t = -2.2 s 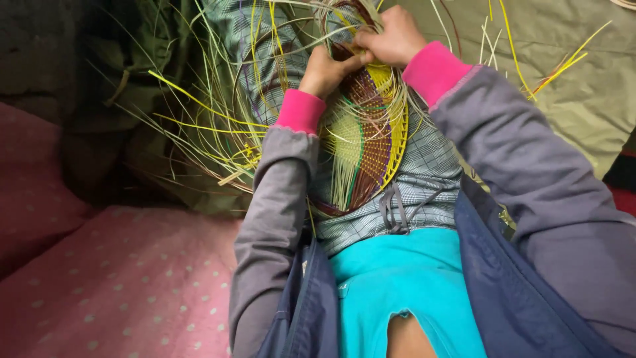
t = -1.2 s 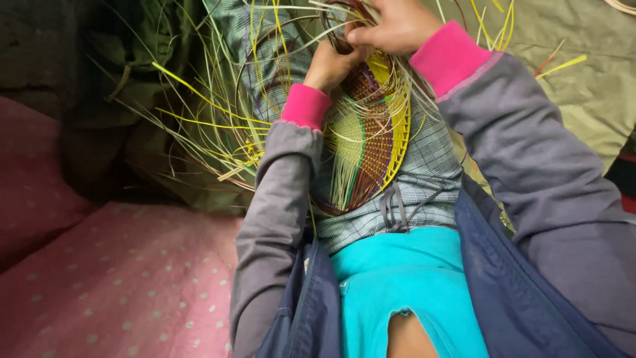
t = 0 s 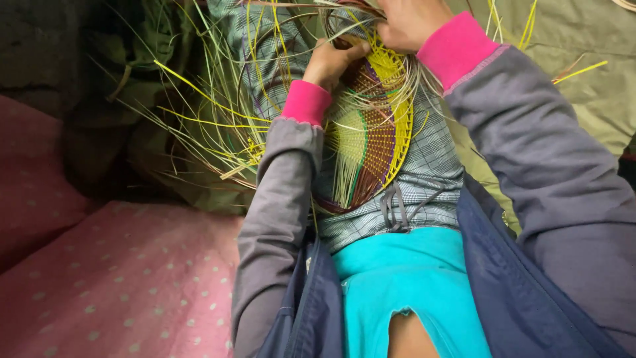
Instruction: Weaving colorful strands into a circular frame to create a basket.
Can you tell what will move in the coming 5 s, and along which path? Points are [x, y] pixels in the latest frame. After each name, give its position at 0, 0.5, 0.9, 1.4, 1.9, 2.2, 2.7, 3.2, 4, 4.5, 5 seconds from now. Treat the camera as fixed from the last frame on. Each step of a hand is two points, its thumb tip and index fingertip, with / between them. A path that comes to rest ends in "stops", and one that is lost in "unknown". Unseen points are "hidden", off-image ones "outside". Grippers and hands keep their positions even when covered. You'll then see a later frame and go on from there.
partly woven colorful basket with loose strands: [365, 134] [360, 137] [360, 138] [361, 140] [360, 135] [361, 131] [357, 130] [358, 131] [374, 118] [371, 120] [379, 113]
left hand: [366, 48]/[365, 46] [372, 66]/[367, 57] [377, 63]/[367, 59] [371, 62]/[367, 57] [364, 48]/[365, 49] [371, 55]/[366, 46] [370, 57]/[363, 51] [371, 54]/[364, 53] [327, 14]/[325, 1] unknown
right hand: [386, 24]/[380, 6] [390, 53]/[397, 51] [376, 38]/[379, 46] [378, 34]/[382, 32] [383, 60]/[396, 55] [380, 47]/[398, 38] [406, 74]/[424, 74] [381, 52]/[400, 53] [441, 57]/[443, 32] [422, 28]/outside [413, 17]/outside

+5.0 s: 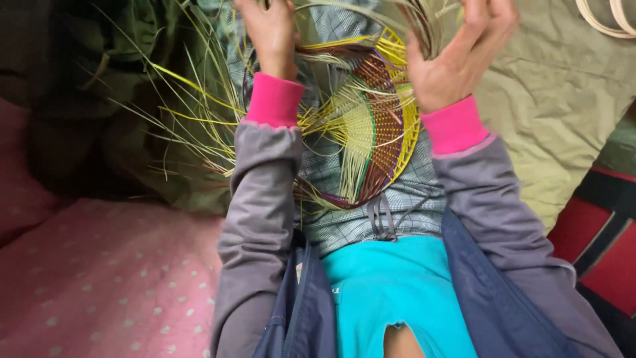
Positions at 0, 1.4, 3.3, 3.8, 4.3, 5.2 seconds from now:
partly woven colorful basket with loose strands: [372, 121] [374, 120] [366, 123] [362, 114] [363, 107] [372, 126]
left hand: outside [332, 74]/[325, 54] [401, 154]/[413, 104] [397, 154]/[412, 102] [401, 149]/[412, 96] [325, 111]/[322, 112]
right hand: [413, 29]/outside outside/[481, 4] [351, 86]/[352, 40] unknown

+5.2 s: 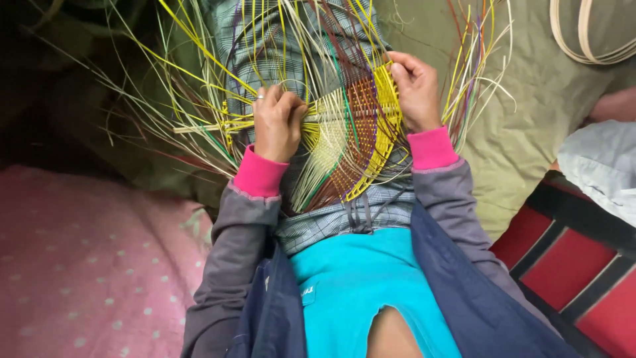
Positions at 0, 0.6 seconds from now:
partly woven colorful basket with loose strands: [348, 127] [367, 149]
left hand: [303, 108]/[301, 109] [330, 134]/[328, 130]
right hand: [394, 70]/[389, 55] [407, 119]/[405, 84]

